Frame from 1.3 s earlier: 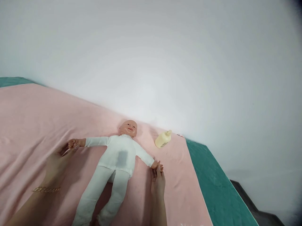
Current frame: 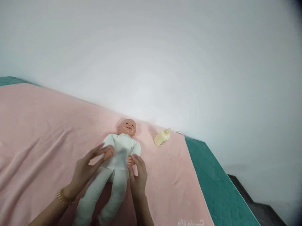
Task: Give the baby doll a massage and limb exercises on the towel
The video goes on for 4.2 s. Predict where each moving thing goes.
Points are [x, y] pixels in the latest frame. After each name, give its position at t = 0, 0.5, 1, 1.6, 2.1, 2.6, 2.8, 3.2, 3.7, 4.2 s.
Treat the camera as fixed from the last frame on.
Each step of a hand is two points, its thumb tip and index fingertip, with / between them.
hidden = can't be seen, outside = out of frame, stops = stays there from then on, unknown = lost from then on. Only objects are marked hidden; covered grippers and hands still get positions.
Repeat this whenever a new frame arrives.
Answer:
right hand: [131, 165]/[131, 156] [161, 161]/[159, 160] [159, 160]/[156, 159] [125, 167]/[123, 158] [126, 167]/[124, 158] [157, 161]/[157, 156] [161, 166]/[156, 160] [159, 164]/[157, 159] [141, 161]/[144, 154] [125, 165]/[121, 156]

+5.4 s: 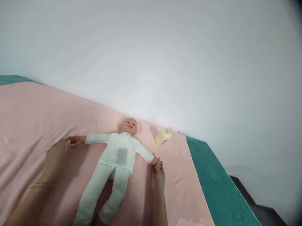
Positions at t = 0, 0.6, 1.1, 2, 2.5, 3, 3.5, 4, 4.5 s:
right hand: [131, 127]/[133, 123] [152, 157]/[154, 152] [127, 162]/[124, 153] [155, 156]/[158, 152] [160, 160]/[157, 157] [155, 156]/[157, 152] [125, 164]/[122, 155] [134, 160]/[135, 152] [160, 159]/[159, 157]

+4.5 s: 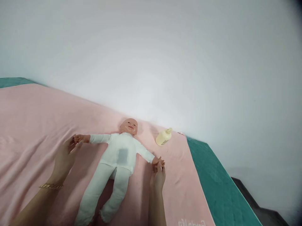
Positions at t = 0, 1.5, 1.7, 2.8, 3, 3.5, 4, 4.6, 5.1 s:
right hand: [160, 160]/[159, 158] [125, 164]/[121, 155] [128, 163]/[127, 153] [156, 151]/[158, 147] [157, 143]/[159, 140] [148, 127]/[150, 125] [143, 129]/[145, 127] [145, 149]/[151, 141] [132, 175]/[142, 165]

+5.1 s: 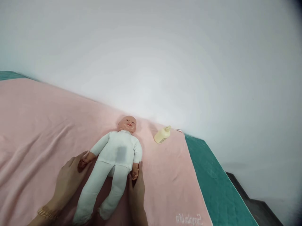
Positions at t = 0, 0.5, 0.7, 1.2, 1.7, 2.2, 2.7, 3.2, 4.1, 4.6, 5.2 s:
left hand: [90, 161]/[87, 152] [89, 157]/[85, 148] [91, 142]/[82, 132] [109, 114]/[111, 117] [114, 116]/[114, 121] [109, 126]/[105, 120] [86, 152]/[82, 150] unknown
right hand: [131, 172]/[140, 162] [136, 170]/[142, 160] [147, 156]/[149, 150] [146, 124]/[141, 126] [145, 126]/[141, 128] [145, 138]/[148, 133] [135, 169]/[143, 158] [135, 170]/[141, 161] [149, 128]/[150, 126] [145, 127]/[145, 126] [146, 142]/[149, 137]

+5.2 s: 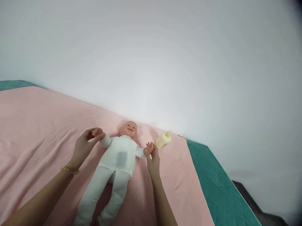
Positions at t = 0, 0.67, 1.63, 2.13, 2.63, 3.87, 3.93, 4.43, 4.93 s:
left hand: [102, 134]/[98, 129] [94, 168]/[94, 159] [108, 125]/[106, 121] [119, 124]/[119, 129] [115, 120]/[113, 119] [90, 165]/[85, 159] [89, 165]/[83, 159] [80, 154]/[81, 151] [80, 144]/[81, 142]
right hand: [146, 148]/[150, 142] [134, 180]/[142, 168] [151, 138]/[153, 136] [145, 129]/[146, 128] [146, 131]/[144, 131] [137, 180]/[140, 172] [139, 180]/[141, 173] [156, 172]/[153, 171] [160, 163]/[159, 161]

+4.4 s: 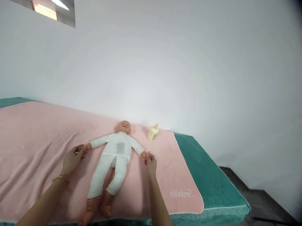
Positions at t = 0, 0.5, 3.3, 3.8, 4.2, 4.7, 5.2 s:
left hand: [87, 146]/[86, 146] [86, 139]/[85, 139] unknown
right hand: [148, 152]/[146, 154] [151, 147]/[151, 148] [152, 148]/[153, 148] [152, 146]/[151, 149] [151, 148]/[151, 147] stops

